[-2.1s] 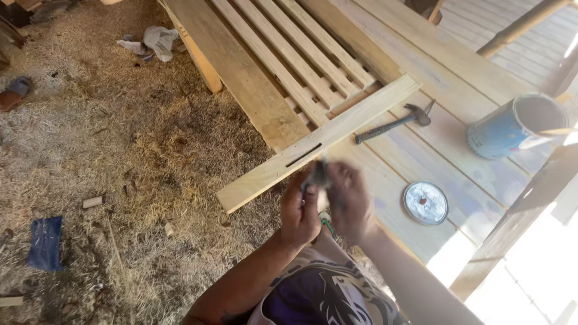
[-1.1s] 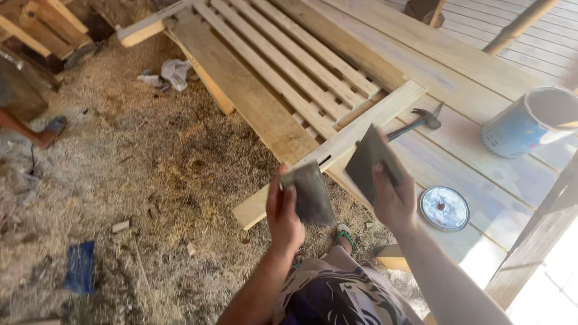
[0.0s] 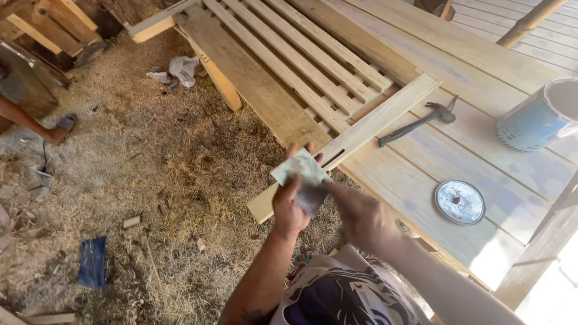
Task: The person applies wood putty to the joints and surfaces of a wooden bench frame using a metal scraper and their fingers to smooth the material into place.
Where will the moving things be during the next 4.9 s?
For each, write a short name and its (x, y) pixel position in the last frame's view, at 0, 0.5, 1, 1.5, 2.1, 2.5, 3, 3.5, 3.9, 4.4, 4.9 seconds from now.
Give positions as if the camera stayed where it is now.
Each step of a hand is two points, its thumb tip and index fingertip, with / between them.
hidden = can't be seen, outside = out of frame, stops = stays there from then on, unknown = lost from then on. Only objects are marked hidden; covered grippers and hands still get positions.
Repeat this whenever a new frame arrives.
small metal scraper plate: (303, 179) (286, 191) (288, 197) (341, 194) (360, 174) (361, 178) (368, 182) (365, 183) (364, 179) stops
larger dark metal scraper plate: (325, 229) (306, 238) (301, 254) (383, 206) (385, 196) (368, 194) (366, 191) (376, 206) (359, 194) (368, 193) (358, 190)
left hand: (294, 177)/(294, 144) (265, 212)/(287, 156) (262, 223)/(297, 165) (325, 192)/(333, 181) (349, 181)/(348, 161) (361, 190)/(362, 188) (360, 184)/(361, 184) (360, 190)/(365, 182) (354, 183)/(356, 181) (351, 185)/(358, 174) (352, 182)/(359, 174)
right hand: (340, 205)/(329, 180) (311, 246)/(299, 222) (300, 251)/(293, 228) (374, 209)/(377, 184) (377, 188)/(376, 189) (369, 195)/(369, 194) (367, 190)/(368, 190) (373, 196)/(373, 196) (360, 188)/(362, 188) (369, 188)/(371, 189) (357, 178)/(361, 179)

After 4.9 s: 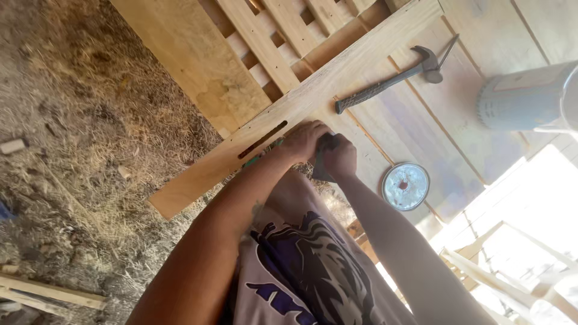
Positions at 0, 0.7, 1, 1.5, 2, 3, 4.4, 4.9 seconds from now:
small metal scraper plate: (330, 139) (326, 140) (323, 137) (326, 147) (326, 149) (324, 139) (324, 156) (324, 156)
larger dark metal scraper plate: (324, 157) (327, 164) (319, 163) (327, 176) (330, 178) (321, 162) (345, 176) (326, 147)
left hand: (317, 142)/(327, 130) (317, 144)/(322, 143) (312, 140)/(319, 138) (311, 150)/(323, 147) (312, 165)/(320, 156) (301, 166)/(308, 139) (302, 175)/(309, 167) (297, 176)/(305, 165)
right hand: (325, 141)/(329, 140) (326, 155)/(326, 153) (322, 152)/(320, 148) (326, 164)/(328, 165) (327, 171)/(327, 170) (321, 152)/(327, 150) (348, 165)/(351, 164) (327, 142)/(332, 141)

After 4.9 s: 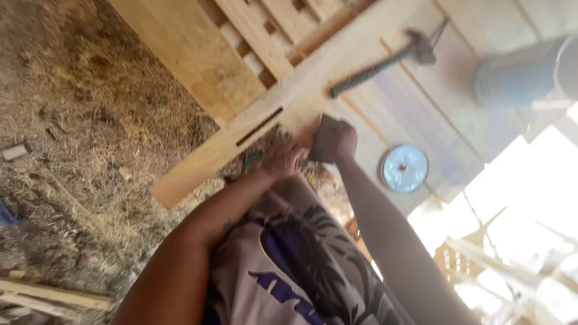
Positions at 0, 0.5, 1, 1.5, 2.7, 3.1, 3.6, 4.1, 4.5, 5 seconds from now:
small metal scraper plate: (324, 143) (324, 143) (324, 143) (324, 143) (331, 161) (338, 158) (338, 139) (332, 153) (323, 153) (328, 147)
larger dark metal scraper plate: (326, 139) (330, 157) (338, 169) (350, 167) (371, 153) (374, 180) (364, 157) (358, 165) (335, 146) (349, 149)
left hand: (298, 167)/(305, 155) (301, 167)/(312, 148) (294, 164)/(297, 159) (294, 161)/(296, 155) (316, 169)/(329, 152) (325, 157)/(323, 148) (319, 144)/(321, 131) (319, 150)/(318, 134) (317, 151)/(321, 118) (314, 147)/(316, 114)
right hand: (327, 134)/(333, 134) (330, 143)/(334, 144) (336, 159)/(341, 155) (346, 161)/(350, 158) (375, 145)/(374, 141) (376, 172)/(377, 169) (366, 148)/(371, 149) (355, 150)/(364, 155) (336, 134)/(340, 132) (345, 136)/(352, 138)

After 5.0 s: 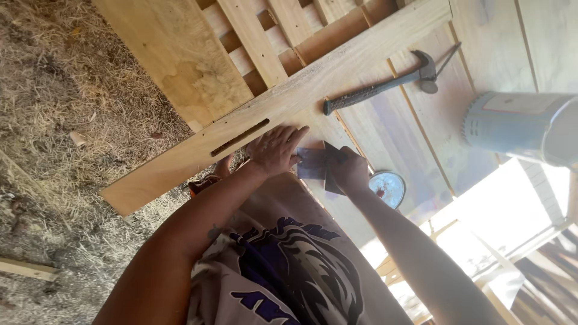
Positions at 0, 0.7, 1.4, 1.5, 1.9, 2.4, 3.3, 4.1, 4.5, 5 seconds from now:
small metal scraper plate: (312, 163) (314, 172) (314, 160) (308, 160) (319, 165) (320, 168) (321, 174) (333, 155) (324, 151) (330, 147)
larger dark metal scraper plate: (334, 169) (339, 186) (325, 181) (314, 175) (350, 181) (317, 175) (364, 201) (326, 188) (333, 187) (343, 201)
left hand: (298, 161)/(305, 127) (277, 166)/(280, 160) (277, 176)/(295, 160) (281, 174)/(295, 160) (296, 182)/(301, 160) (304, 175)/(314, 146) (317, 186)/(326, 155) (312, 164)/(320, 137) (285, 154)/(291, 144) (323, 151)/(318, 123)
right hand: (331, 156)/(339, 157) (334, 175)/(344, 175) (325, 169)/(331, 168) (312, 161)/(319, 162) (344, 178)/(349, 173) (321, 167)/(327, 168) (363, 195)/(364, 189) (327, 178)/(332, 179) (330, 176)/(334, 174) (338, 214)/(335, 199)

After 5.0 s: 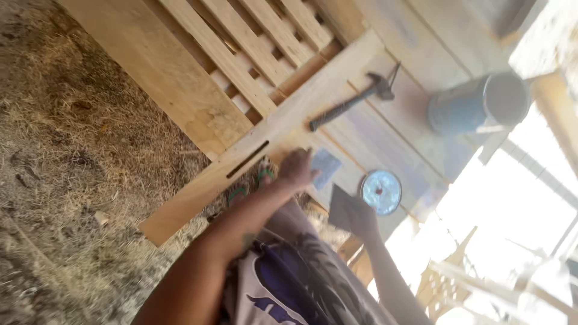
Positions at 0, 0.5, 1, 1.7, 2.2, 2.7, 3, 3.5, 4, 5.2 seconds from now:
small metal scraper plate: (323, 167) (338, 182) (351, 205) outside outside (190, 281) outside (196, 248) outside (293, 192)
larger dark metal scraper plate: (344, 209) (390, 277) (386, 252) (384, 316) outside (322, 297) (277, 324) outside outside (311, 193)
left hand: (317, 170)/(309, 149) (340, 182)/(342, 176) (355, 214)/(354, 188) outside/(351, 313) outside (170, 296)/(180, 296) outside/(235, 324) (166, 270)/(182, 268) outside (298, 214)/(299, 172)
right hand: (342, 221)/(336, 209) (372, 226)/(371, 210) (382, 256)/(387, 240) outside/(342, 261) outside (339, 284)/(316, 261) (262, 324)/(264, 244) outside/(245, 321) outside (311, 201)/(314, 168)

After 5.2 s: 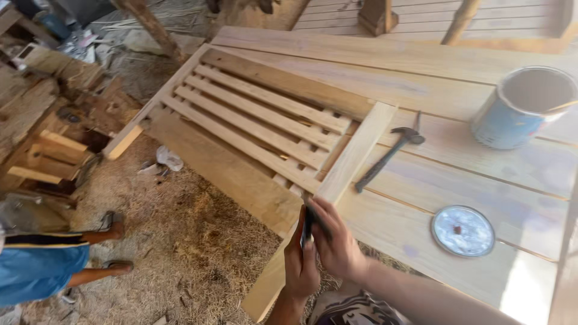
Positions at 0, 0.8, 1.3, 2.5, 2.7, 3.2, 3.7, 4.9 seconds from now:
small metal scraper plate: (305, 226) (420, 149) (339, 218) (394, 136) (407, 121) (413, 124) (454, 105) (523, 50)
larger dark metal scraper plate: (314, 222) (447, 170) (349, 215) outside outside outside outside outside
flat wooden putty stick: (562, 107) (562, 107) (562, 107) outside outside outside outside outside
left hand: (305, 239)/(306, 211) (347, 240)/(351, 231) (343, 245)/(335, 202) (375, 127)/(381, 128) (398, 120)/(398, 109) (398, 109)/(404, 111) (442, 95)/(442, 92) (507, 34)/(525, 40)
right hand: (318, 228)/(308, 203) (455, 175)/(445, 162) (361, 222)/(351, 214) outside outside outside outside outside

